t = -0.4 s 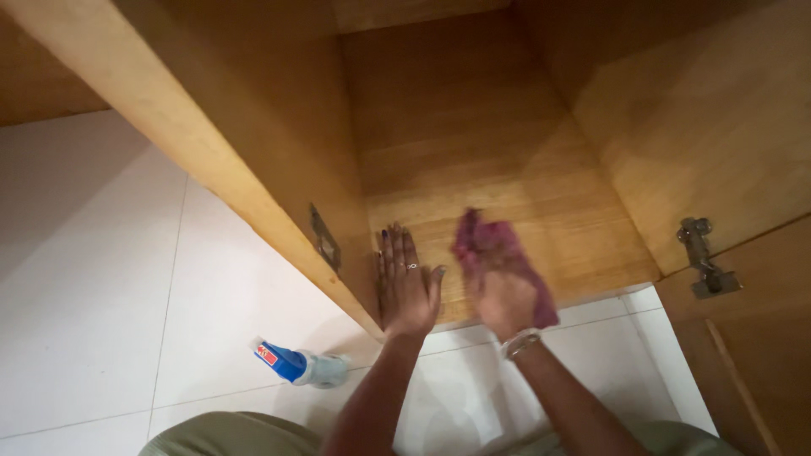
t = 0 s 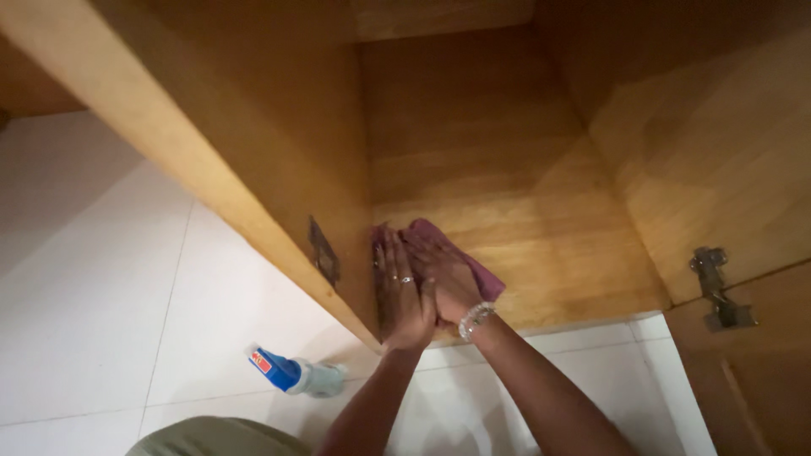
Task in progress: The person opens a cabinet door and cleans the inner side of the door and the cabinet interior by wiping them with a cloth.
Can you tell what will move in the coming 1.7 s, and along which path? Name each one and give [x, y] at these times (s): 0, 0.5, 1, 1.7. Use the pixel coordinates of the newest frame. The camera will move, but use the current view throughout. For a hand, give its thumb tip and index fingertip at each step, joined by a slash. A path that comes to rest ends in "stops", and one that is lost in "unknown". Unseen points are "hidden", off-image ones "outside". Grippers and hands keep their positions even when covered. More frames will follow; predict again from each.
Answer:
purple cleaning cloth: [437, 257] [430, 202] [529, 171] [589, 234]
left hand: [434, 275]/[395, 235] [430, 273]/[399, 237] [441, 273]/[405, 239] [444, 275]/[411, 241]
right hand: [412, 269]/[400, 242] [403, 190]/[403, 185] [512, 175]/[510, 166] [574, 236]/[584, 217]

